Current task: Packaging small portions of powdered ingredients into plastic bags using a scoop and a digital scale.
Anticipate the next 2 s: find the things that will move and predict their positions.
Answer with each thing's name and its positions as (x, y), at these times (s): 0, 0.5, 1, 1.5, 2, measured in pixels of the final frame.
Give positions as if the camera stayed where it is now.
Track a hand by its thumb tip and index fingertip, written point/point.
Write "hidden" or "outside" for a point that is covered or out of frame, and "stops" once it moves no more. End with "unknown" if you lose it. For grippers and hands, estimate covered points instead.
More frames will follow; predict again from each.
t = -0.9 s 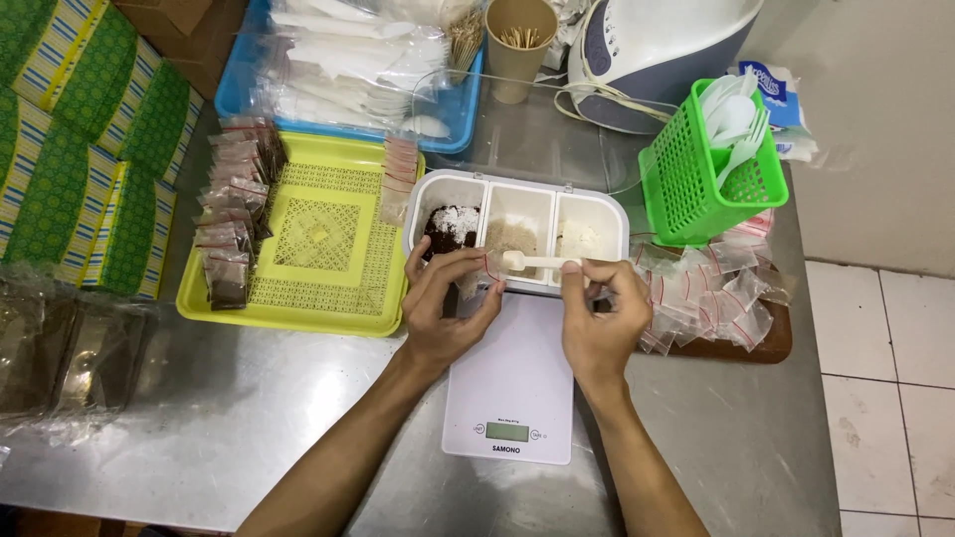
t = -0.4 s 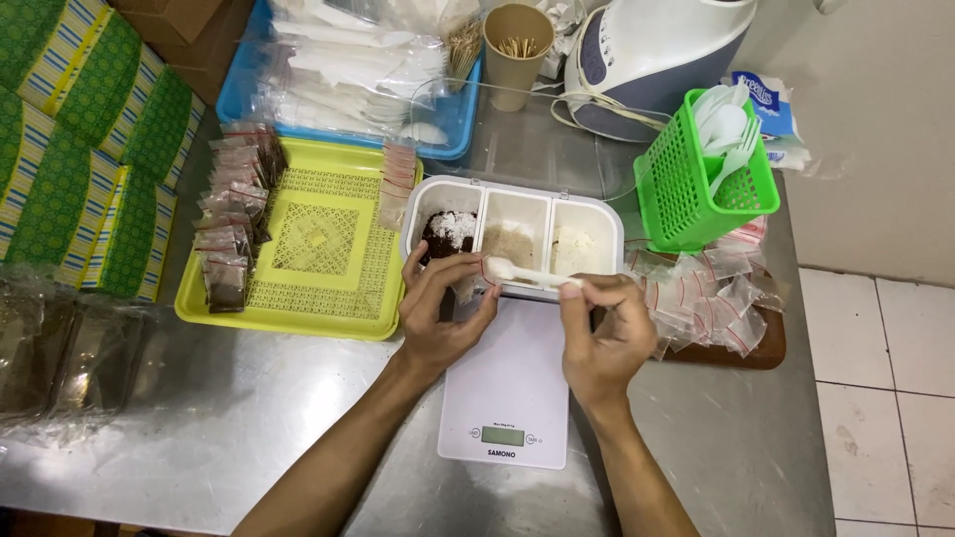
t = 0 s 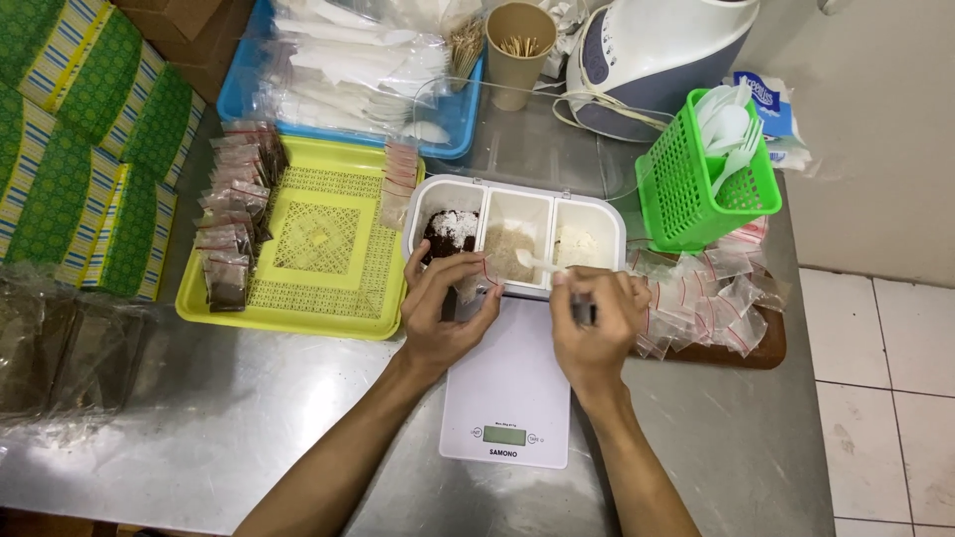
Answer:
right hand: (564, 271)/(566, 289) (556, 273)/(563, 287) (587, 274)/(593, 289) (572, 271)/(577, 285) (544, 277)/(546, 293)

